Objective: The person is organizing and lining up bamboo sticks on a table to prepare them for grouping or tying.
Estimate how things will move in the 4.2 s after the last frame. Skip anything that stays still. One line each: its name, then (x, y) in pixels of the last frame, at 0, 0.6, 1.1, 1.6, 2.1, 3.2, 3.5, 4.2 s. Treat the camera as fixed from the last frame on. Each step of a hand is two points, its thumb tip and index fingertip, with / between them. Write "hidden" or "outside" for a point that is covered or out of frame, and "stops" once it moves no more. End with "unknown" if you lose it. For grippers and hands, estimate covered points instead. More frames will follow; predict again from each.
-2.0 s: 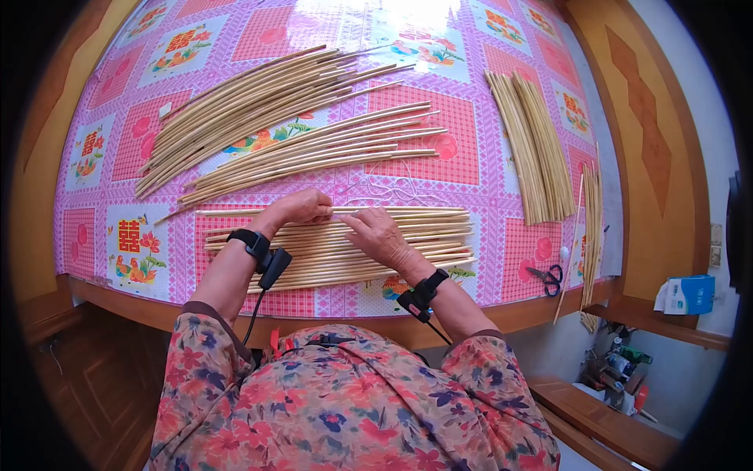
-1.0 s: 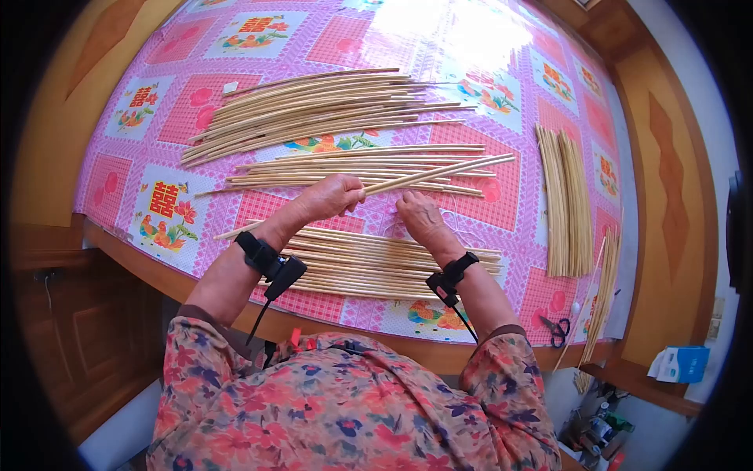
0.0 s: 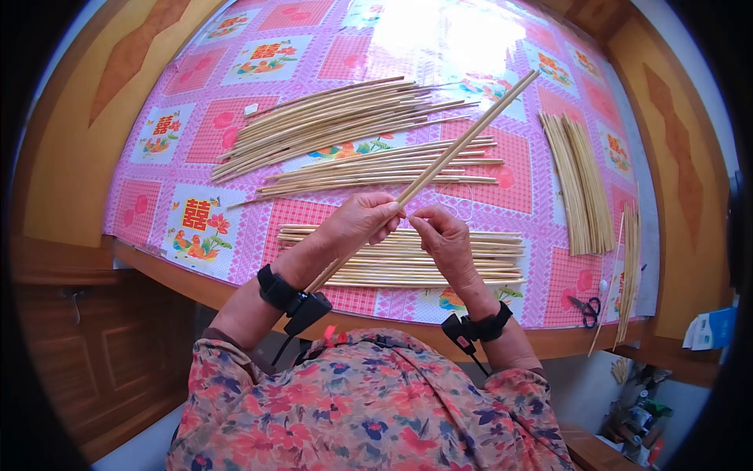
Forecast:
pair of bamboo sticks: (402, 200) (414, 205) (418, 209) (416, 218) (415, 236) (423, 236) (422, 240) (418, 244)
white string with needle: (413, 219) (420, 230) (426, 232) (423, 236) (420, 249) (426, 250) (426, 249) (424, 241)
left hand: (397, 201)/(404, 215) (402, 211)/(410, 224) (404, 215)/(414, 227) (406, 223)/(412, 234) (408, 237)/(414, 247) (416, 244)/(415, 259) (418, 249)/(411, 264) (413, 251)/(404, 260)
right hand: (412, 220)/(412, 218) (426, 237)/(417, 221) (430, 240)/(419, 223) (429, 245)/(417, 230) (424, 253)/(421, 246) (430, 249)/(427, 246) (431, 252)/(425, 253) (425, 256)/(418, 255)

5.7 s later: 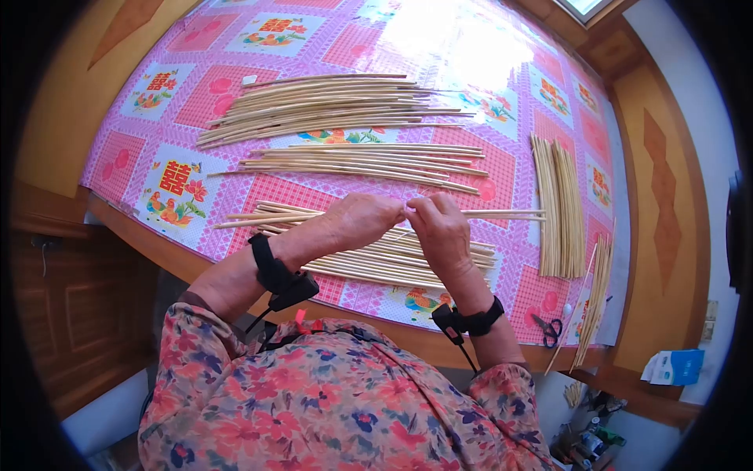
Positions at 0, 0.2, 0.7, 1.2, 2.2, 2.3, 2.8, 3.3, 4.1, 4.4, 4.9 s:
pair of bamboo sticks: (394, 217) (387, 216) (378, 211) (375, 198) (372, 207) (372, 208) (370, 212) (369, 216) (370, 221) stops
white string with needle: (407, 224) (404, 225) (438, 178) (435, 182) (446, 174) (443, 172) (443, 166) (436, 162) (436, 154) stops
left hand: (406, 216)/(395, 210) (404, 216)/(392, 216) (390, 212)/(382, 209) (392, 196)/(386, 194) (386, 202)/(379, 202) (385, 203)/(376, 202) unknown
right hand: (414, 210)/(422, 205) (408, 208)/(416, 212) (489, 132)/(471, 134) (450, 174)/(447, 161) (526, 118)/(526, 118) (490, 134)/(493, 120) (400, 200)/(399, 197) (442, 129)/(441, 132) (393, 208)/(388, 203) (394, 198)/(396, 197) (397, 191)/(401, 191)

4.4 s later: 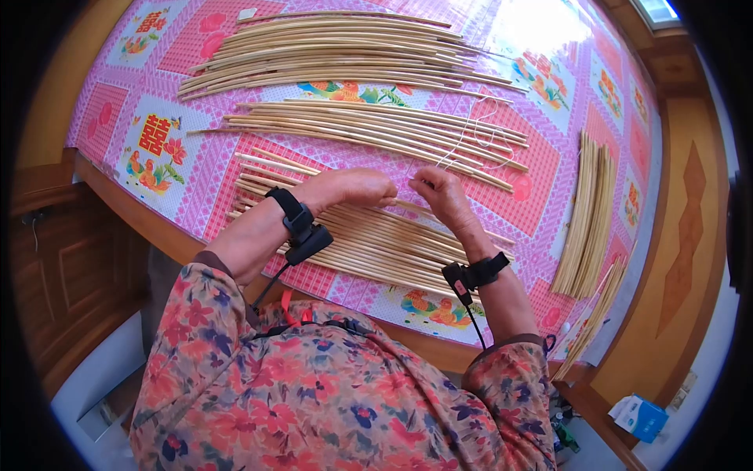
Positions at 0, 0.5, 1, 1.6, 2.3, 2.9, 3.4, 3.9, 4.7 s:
white string with needle: (475, 141) (476, 141) (478, 141) (478, 143) (473, 142) (482, 148) (485, 154) (487, 262) (439, 256)
left hand: (395, 202)/(386, 199) (391, 203)/(379, 195) (382, 201)/(390, 193) (383, 205)/(397, 188) (387, 214)/(395, 190) (384, 219)/(395, 196) (383, 224)/(392, 202) stops
right hand: (410, 184)/(413, 181) (416, 175)/(420, 175) (414, 169)/(416, 168) (408, 163)/(410, 164) (413, 187)/(424, 168) (419, 205)/(421, 200) (618, 216)/(618, 202) unknown

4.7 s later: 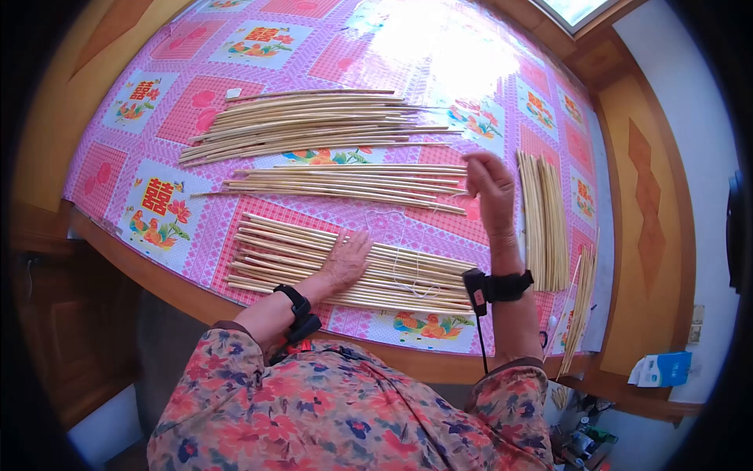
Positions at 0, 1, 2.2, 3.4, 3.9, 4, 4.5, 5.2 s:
long bamboo stick: hidden (367, 184) (347, 184) (350, 174) (359, 168) (350, 146) (315, 240) (314, 241)
long bamboo stick: hidden (367, 180) (349, 179) (352, 169) (362, 163) (354, 146) (321, 231) (319, 237)
left hand: (367, 261)/(370, 237) (341, 249)/(347, 235) (337, 247)/(341, 233) (341, 245)/(347, 233) (342, 254)/(343, 241) (350, 243)/(345, 226) (311, 234)/(330, 229) (329, 250)/(352, 246)
right hand: (469, 161)/(462, 158) (411, 190)/(408, 183) (411, 186)/(412, 181) (410, 187)/(413, 184) (418, 176)/(419, 174) (420, 180)/(422, 179) (409, 275)/(408, 290) (412, 284)/(406, 296)

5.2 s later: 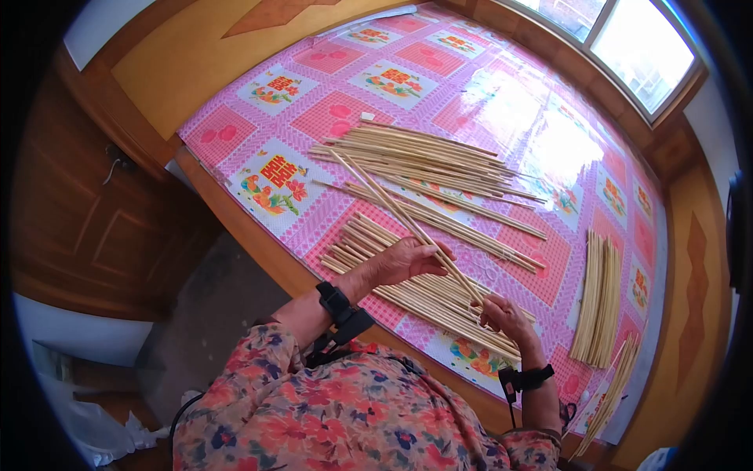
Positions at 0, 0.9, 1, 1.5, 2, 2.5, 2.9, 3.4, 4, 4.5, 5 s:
long bamboo stick: (421, 239) (439, 252) (436, 250) (439, 243) (441, 240) (434, 238) (423, 235) (430, 240) (431, 237) (451, 246) (449, 252)
long bamboo stick: (426, 237) (450, 254) (454, 254) (593, 256) (468, 248) (462, 244) (591, 231) (439, 244) (435, 235) (459, 246) (458, 252)
left hand: (435, 244)/(451, 248) (441, 246)/(457, 248) (441, 246)/(457, 247) (449, 241)/(462, 239) (450, 239)/(466, 233) (447, 242)/(463, 235) (437, 237)/(449, 235) (442, 242)/(454, 234) (430, 233)/(441, 233) (414, 226)/(424, 225) (411, 228)/(418, 231)
right hand: (486, 298)/(476, 310) (458, 261)/(461, 249) (457, 258)/(461, 247) (585, 247)/(582, 240) (499, 267)/(497, 258) (510, 260)/(506, 254) (591, 228)/(590, 217) (465, 263)/(460, 250) (456, 246)/(462, 229) (507, 260)/(497, 252) (501, 265)/(491, 260)

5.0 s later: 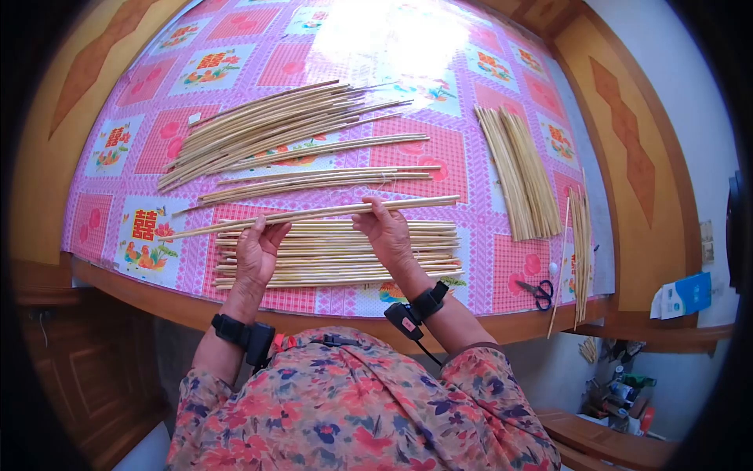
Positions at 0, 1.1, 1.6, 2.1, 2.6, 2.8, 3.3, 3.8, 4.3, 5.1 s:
long bamboo stick: (311, 215) (285, 224) (290, 217) (295, 217) (306, 219) (314, 220) (319, 219) (304, 219) (304, 223) (319, 220)
long bamboo stick: (320, 211) (289, 220) (294, 213) (299, 213) (311, 216) (319, 217) (325, 216) (309, 216) (310, 221) (324, 218)
left hand: (260, 215)/(269, 213) (260, 220)/(273, 215) (238, 213)/(252, 205) (241, 209)/(256, 201) (244, 210)/(256, 205) (264, 209)/(274, 209) (286, 210)/(295, 215) (283, 209)/(293, 212) (290, 213)/(302, 216) (253, 209)/(265, 212)
right hand: (375, 198)/(362, 198) (394, 213)/(385, 212) (405, 218)/(397, 217) (401, 222)/(393, 218) (394, 217)/(385, 215) (392, 215)/(384, 214) (393, 215)/(383, 211) (359, 237)/(357, 223) (349, 230)/(343, 219) (365, 226)/(360, 217)

